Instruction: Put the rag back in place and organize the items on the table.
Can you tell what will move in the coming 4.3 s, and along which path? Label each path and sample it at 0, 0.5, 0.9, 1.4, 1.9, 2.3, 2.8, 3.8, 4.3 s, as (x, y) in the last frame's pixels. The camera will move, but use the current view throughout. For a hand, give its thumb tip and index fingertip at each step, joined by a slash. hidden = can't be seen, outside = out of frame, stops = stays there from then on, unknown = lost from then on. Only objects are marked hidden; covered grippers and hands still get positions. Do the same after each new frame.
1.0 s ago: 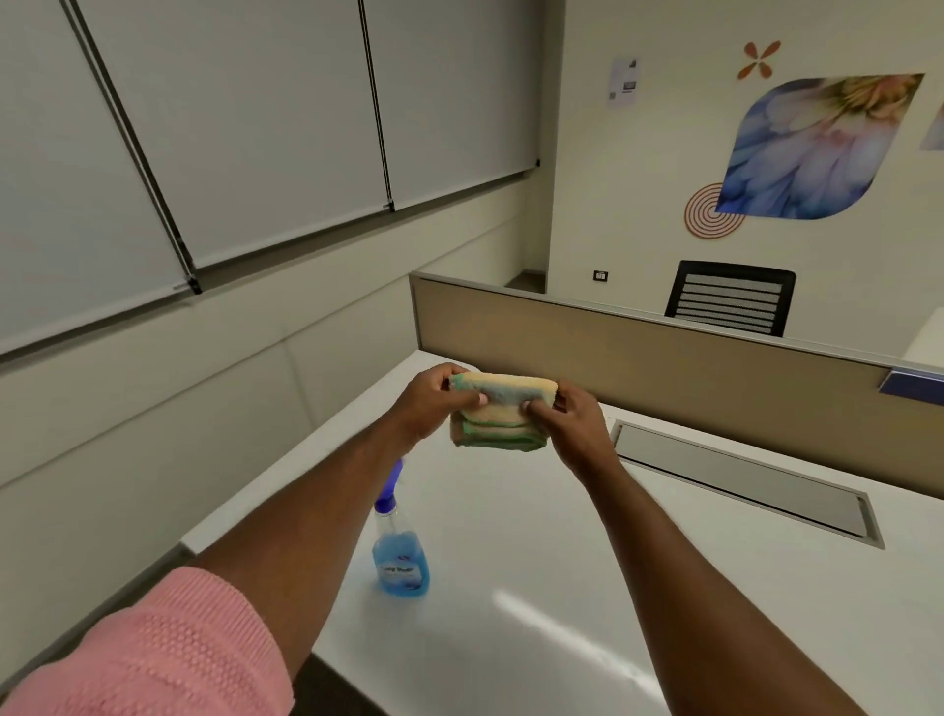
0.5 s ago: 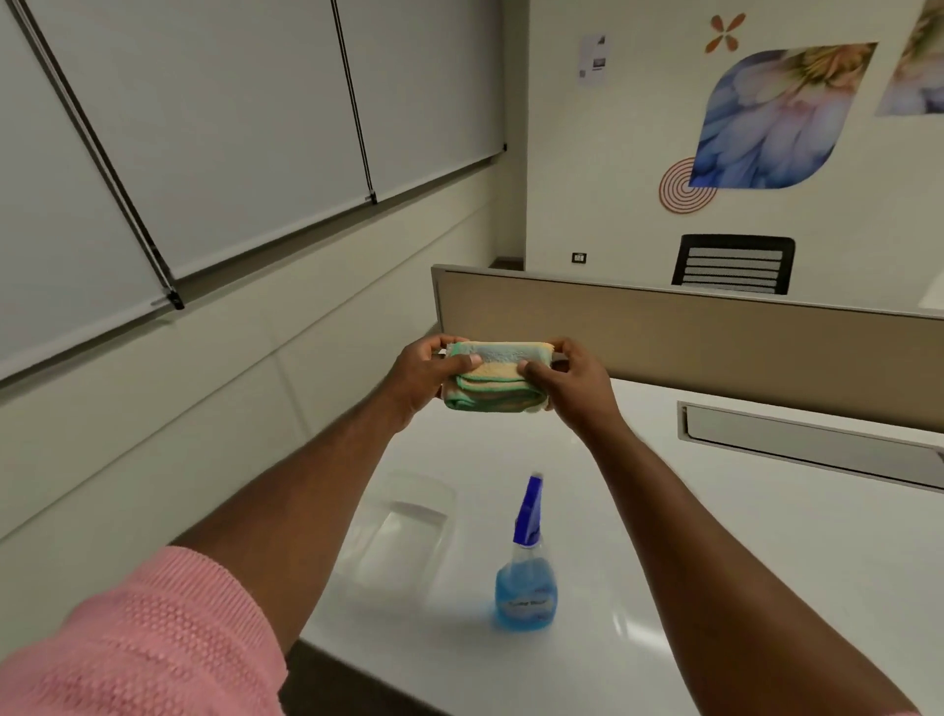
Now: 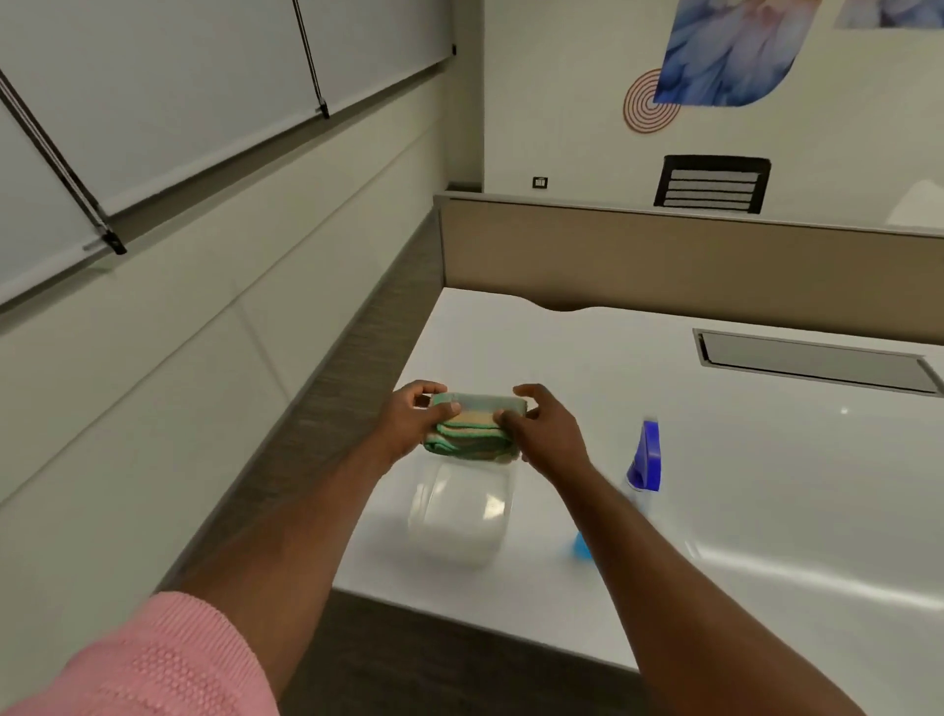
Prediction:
folded yellow and green rag: (475, 427) (458, 510) (458, 521) (465, 510) stops
blue spray bottle: (631, 499) (631, 499) (631, 499) (631, 499) (631, 499) (631, 499) (611, 498) (472, 414) (473, 433)
left hand: (454, 409)/(446, 395) (447, 495)/(437, 474) (442, 512)/(437, 497) (487, 491)/(477, 456) (566, 512)/(554, 458) (627, 538)/(604, 481) (621, 524)/(599, 489) (499, 520)/(419, 457) (499, 517)/(425, 460)
right hand: (499, 412)/(511, 395) (479, 501)/(487, 493) (482, 510)/(485, 508) (491, 492)/(505, 464) (563, 512)/(575, 491) (617, 506)/(657, 487) (601, 487)/(617, 471) (450, 387)/(481, 383) (451, 414)/(485, 403)

